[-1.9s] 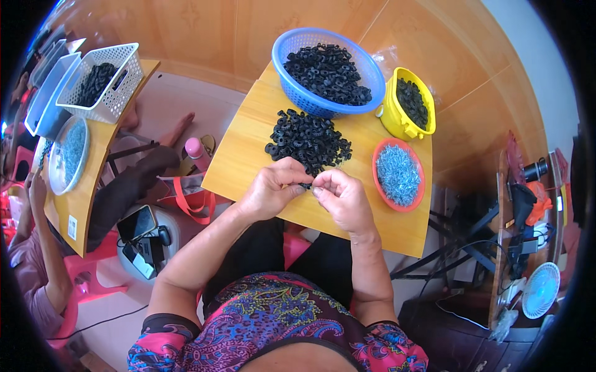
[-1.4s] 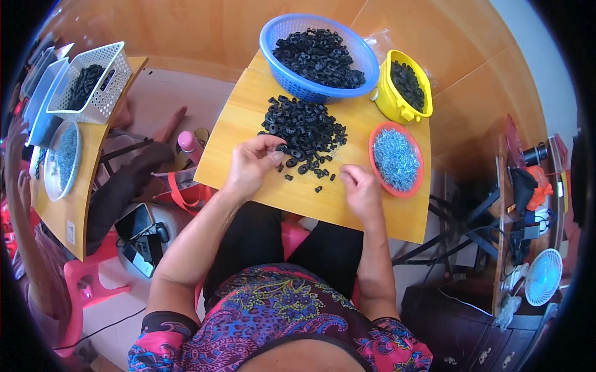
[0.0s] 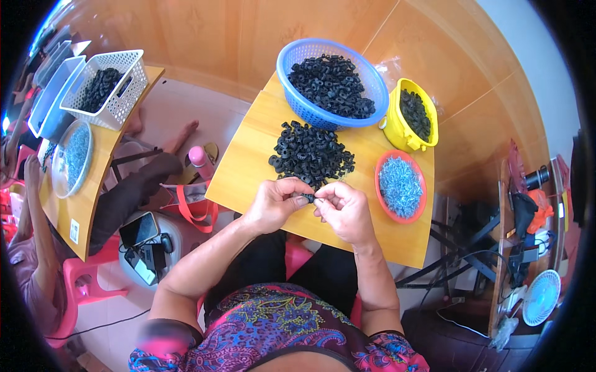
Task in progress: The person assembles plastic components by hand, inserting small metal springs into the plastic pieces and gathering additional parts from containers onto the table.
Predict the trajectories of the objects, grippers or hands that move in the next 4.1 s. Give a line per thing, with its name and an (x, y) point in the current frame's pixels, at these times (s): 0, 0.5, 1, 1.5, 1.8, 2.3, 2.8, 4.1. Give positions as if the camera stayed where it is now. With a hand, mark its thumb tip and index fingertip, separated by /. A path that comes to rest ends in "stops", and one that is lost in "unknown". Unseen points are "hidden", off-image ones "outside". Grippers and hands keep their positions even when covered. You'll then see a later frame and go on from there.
black plastic ring piece: hidden hidden hidden hidden hidden hidden (313, 198) (305, 189)
left hand: (308, 201)/(312, 196) (307, 204)/(312, 198) (314, 209)/(316, 192) (266, 161)/(263, 152) (293, 186)/(295, 180) (310, 199)/(313, 194) (308, 199)/(315, 193) (301, 191)/(304, 186)
right hand: (318, 201)/(318, 197) (318, 205)/(318, 199) (328, 204)/(329, 204) (398, 148)/(393, 149) (352, 202)/(353, 198) (348, 190)/(351, 184) (328, 204)/(330, 201) (328, 214)/(329, 206)

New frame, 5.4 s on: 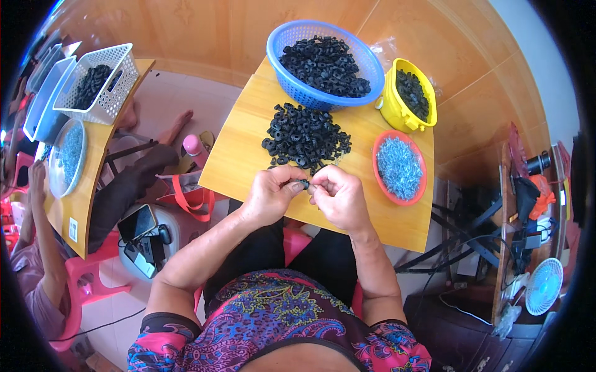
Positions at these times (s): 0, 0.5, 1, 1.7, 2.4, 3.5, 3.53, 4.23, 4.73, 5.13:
black plastic ring piece: (304, 184) (309, 191) (409, 118) hidden hidden hidden hidden hidden hidden hidden
black plastic ring piece: hidden hidden hidden hidden (275, 155) (304, 184) (304, 184) (284, 159) (284, 160) (291, 164)
left hand: (302, 186)/(305, 180) (309, 192)/(312, 192) (281, 162)/(277, 150) (265, 155)/(271, 145) (275, 163)/(273, 151) (298, 188)/(311, 180) (298, 187)/(310, 180) (279, 161)/(285, 154) (280, 161)/(287, 155) (287, 166)/(294, 159)
right hand: (313, 189)/(313, 186) (311, 194)/(311, 194) (414, 123)/(410, 125) (347, 162)/(347, 158) (350, 166)/(352, 165) (314, 183)/(311, 190) (311, 183)/(311, 189) (342, 168)/(341, 160) (347, 165)/(351, 158) (409, 165)/(413, 149)

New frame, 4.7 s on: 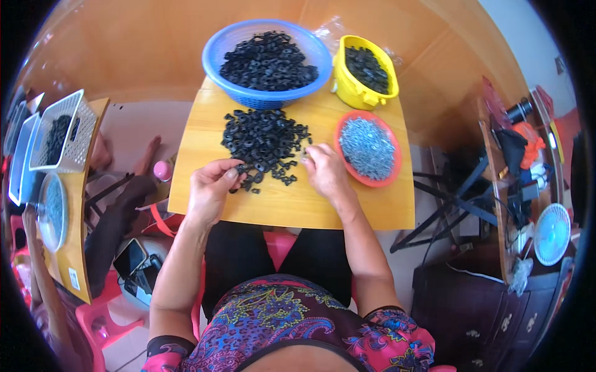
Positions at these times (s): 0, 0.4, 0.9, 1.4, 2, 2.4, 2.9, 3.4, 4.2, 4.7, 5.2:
black plastic ring piece: (240, 169) (248, 172) (246, 171) (243, 168) (255, 176) (260, 181) (260, 184) (262, 190) (283, 174) hidden hidden
left hand: (236, 171)/(243, 163) (244, 176)/(250, 167) (241, 177)/(247, 167) (239, 173)/(243, 164) (249, 177)/(257, 172) (254, 180)/(259, 172) (257, 184)/(262, 180) (256, 189)/(261, 185) (260, 189)/(261, 175) (238, 194)/(229, 179) (239, 186)/(233, 176)
right hand: (310, 158)/(312, 150) (377, 143)/(379, 126) (376, 141)/(374, 132) (318, 142)/(322, 137) (298, 155)/(294, 152) (270, 177)/(269, 173) (267, 185)/(266, 184) (267, 191)/(266, 184) (296, 172)/(293, 176) (381, 92)/(379, 94) (357, 134)/(368, 122)

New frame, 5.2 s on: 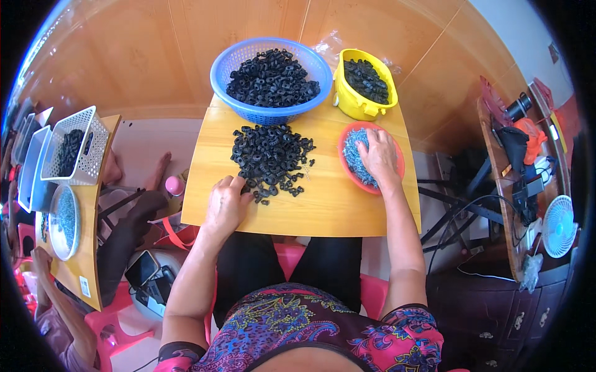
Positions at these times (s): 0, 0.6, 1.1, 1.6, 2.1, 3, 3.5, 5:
bunch of small metal springs: hidden (375, 137) (303, 159) (315, 169) stops
black plastic ring piece: hidden hidden hidden hidden hidden (259, 190) (264, 219) (265, 221)
left hand: (249, 198)/(243, 188) (241, 188)/(243, 181) (245, 189)/(247, 181) (247, 187)/(247, 181) (247, 186)/(248, 177) (253, 188)/(256, 185) (255, 217)/(258, 214) (257, 220)/(262, 218)
right hand: (359, 144)/(370, 132) (373, 132)/(377, 135) (301, 158)/(308, 161) (337, 138)/(328, 144) (310, 194)/(313, 193) (321, 186)/(320, 180) (276, 226)/(274, 224) (292, 217)/(293, 213)

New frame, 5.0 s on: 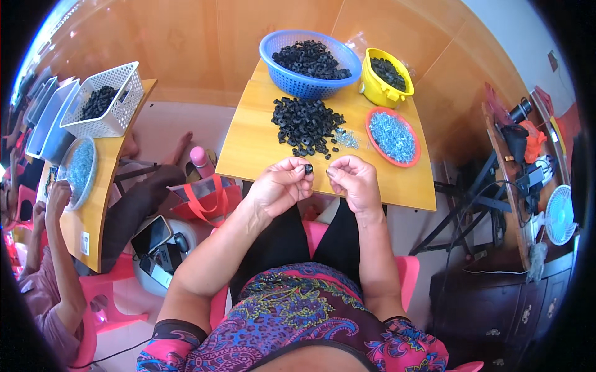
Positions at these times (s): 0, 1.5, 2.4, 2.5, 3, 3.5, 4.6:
black plastic ring piece: (308, 168) (319, 188) hidden hidden hidden hidden hidden
left hand: (300, 167)/(305, 165) (316, 186)/(318, 182) (300, 170)/(297, 166) (291, 169)/(287, 163) (287, 173)/(283, 162) (311, 172)/(310, 161) (320, 162)/(323, 153)
right hand: (330, 170)/(332, 167) (327, 190)/(325, 183) (402, 75)/(398, 78) (392, 80)/(388, 82) (373, 158)/(373, 151) (370, 160)/(372, 149) (376, 165)/(379, 159)

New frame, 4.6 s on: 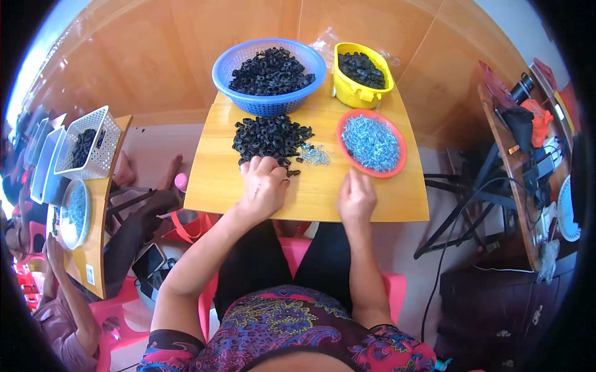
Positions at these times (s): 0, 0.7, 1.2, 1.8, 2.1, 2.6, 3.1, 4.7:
black plastic ring piece: hidden hidden hidden hidden (264, 175) (268, 191) (269, 195) (262, 189)
left hand: (284, 184)/(286, 175) (234, 161)/(236, 155) (260, 160)/(263, 152) (264, 159)/(266, 148) (257, 171)/(259, 167) (260, 189)/(261, 182) (273, 201)/(270, 191) (266, 193)/(264, 188)
right hand: (350, 179)/(352, 172) (347, 199)/(340, 187) (326, 185)/(326, 182) (329, 181)/(329, 178) (316, 184)/(316, 182) (277, 191)/(277, 187) (281, 192)/(281, 187) (315, 170)/(318, 168)

